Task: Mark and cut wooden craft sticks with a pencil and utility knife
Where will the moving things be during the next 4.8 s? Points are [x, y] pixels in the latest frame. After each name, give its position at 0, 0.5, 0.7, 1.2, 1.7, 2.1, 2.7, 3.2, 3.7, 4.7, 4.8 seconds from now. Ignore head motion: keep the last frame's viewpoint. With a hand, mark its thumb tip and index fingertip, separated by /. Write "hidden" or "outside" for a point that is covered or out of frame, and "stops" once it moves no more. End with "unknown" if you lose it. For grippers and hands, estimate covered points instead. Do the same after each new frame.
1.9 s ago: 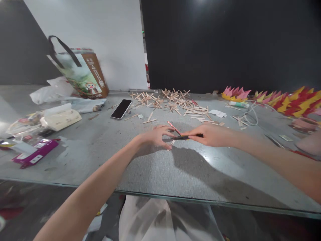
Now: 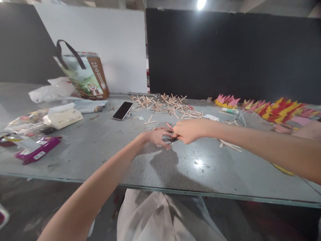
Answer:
yellow and black utility knife: [173, 139] [172, 137] [172, 137] [175, 139] [176, 140] [171, 139] [177, 140] [170, 138] [179, 141] [182, 130] [187, 128]
right hand: [184, 138]/[181, 143] [178, 138]/[176, 139] [180, 139]/[176, 140] [182, 142]/[179, 143] [184, 142]/[179, 145] [180, 139]/[177, 141] [183, 143]/[180, 144] [179, 140]/[177, 141] [184, 144]/[180, 145] [184, 133]/[180, 132] [186, 131]/[182, 129]

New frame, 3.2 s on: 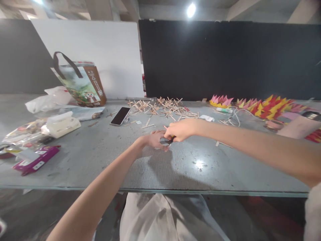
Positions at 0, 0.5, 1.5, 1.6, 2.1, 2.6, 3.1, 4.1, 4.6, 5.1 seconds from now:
yellow and black utility knife: [168, 141] [177, 142] [179, 131] [183, 130] [187, 133] [182, 143] [182, 140] [176, 140] [176, 140] [171, 138]
left hand: [168, 151]/[171, 141] [168, 151]/[173, 142] [167, 151]/[173, 137] [167, 150]/[171, 139] [165, 143]/[166, 147] [166, 144]/[163, 148] [169, 143]/[173, 137] [167, 147]/[170, 141] stops
right hand: [176, 141]/[174, 143] [181, 145]/[178, 146] [180, 134]/[177, 134] [183, 132]/[179, 131] [186, 136]/[182, 133] [182, 145]/[177, 144] [183, 142]/[178, 142] [180, 141]/[176, 142] [180, 141]/[178, 143] [179, 139]/[177, 142]

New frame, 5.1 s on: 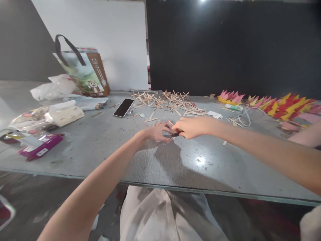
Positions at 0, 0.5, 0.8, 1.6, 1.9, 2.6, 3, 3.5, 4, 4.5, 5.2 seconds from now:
yellow and black utility knife: [176, 133] [176, 132] [181, 137] [186, 125] [194, 121] [191, 124] [192, 124] [193, 120] [198, 120] [192, 122] [192, 133]
wooden craft stick: [172, 139] [171, 138] [172, 138] [172, 136] [173, 135] [164, 146] [169, 143] [175, 124] [184, 126] [180, 128] [173, 151]
left hand: [170, 142]/[174, 136] [170, 142]/[175, 132] [171, 142]/[177, 131] [170, 142]/[173, 129] [168, 136]/[168, 136] [164, 146]/[167, 143] [166, 141]/[165, 140] [176, 124]/[175, 127] [181, 127]/[181, 127] [180, 121]/[179, 121] [173, 146]/[173, 142]
right hand: [184, 134]/[182, 137] [183, 136]/[180, 137] [185, 141]/[182, 141] [186, 128]/[183, 126] [192, 122]/[191, 119] [189, 126]/[187, 124] [190, 125]/[188, 125] [186, 123]/[192, 130] [188, 123]/[192, 127] [184, 127]/[186, 130] [191, 136]/[187, 136]

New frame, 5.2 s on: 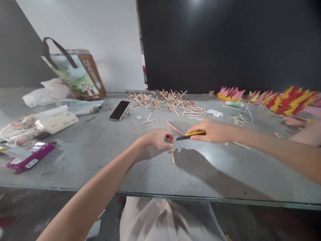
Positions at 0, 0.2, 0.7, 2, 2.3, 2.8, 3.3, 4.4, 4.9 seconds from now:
yellow and black utility knife: [192, 135] [185, 143] [183, 144] [183, 145] [182, 145] [183, 145] [176, 145] [177, 145] [179, 146]
right hand: [191, 139]/[186, 138] [187, 145]/[182, 147] [185, 147]/[183, 151] [185, 149]/[184, 150] [185, 149]/[184, 152] [185, 148]/[185, 152] [181, 145]/[186, 147] [182, 147]/[183, 149] [184, 148]/[185, 152]

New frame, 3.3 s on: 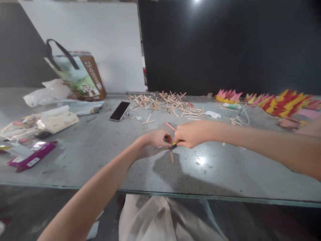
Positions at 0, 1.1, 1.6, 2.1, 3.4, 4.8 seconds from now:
yellow and black utility knife: [175, 145] [175, 144] [177, 145] [167, 150] [178, 140] [182, 129]
wooden craft stick: [172, 155] [171, 154] [171, 154] [164, 159] [171, 146] [164, 128]
left hand: [170, 148]/[171, 145] [171, 148]/[171, 145] [171, 148]/[171, 145] [164, 139]/[165, 136] [171, 137]/[170, 135] [162, 131]/[162, 133]
right hand: [179, 144]/[184, 147] [180, 147]/[181, 148] [183, 148]/[184, 152] [174, 151]/[175, 152] [182, 142]/[181, 145] [181, 131]/[178, 121]

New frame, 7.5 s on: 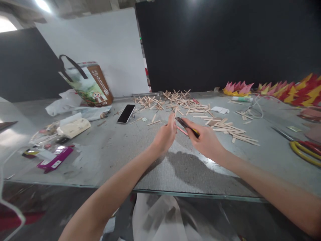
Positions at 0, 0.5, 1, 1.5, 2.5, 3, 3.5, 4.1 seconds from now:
left hand: [176, 123]/[177, 116] [177, 119]/[179, 126] [178, 118]/[177, 126] [176, 120]/[176, 127] [178, 118]/[176, 126] [178, 117]/[177, 124] [175, 119]/[175, 115] [176, 122]/[175, 114]

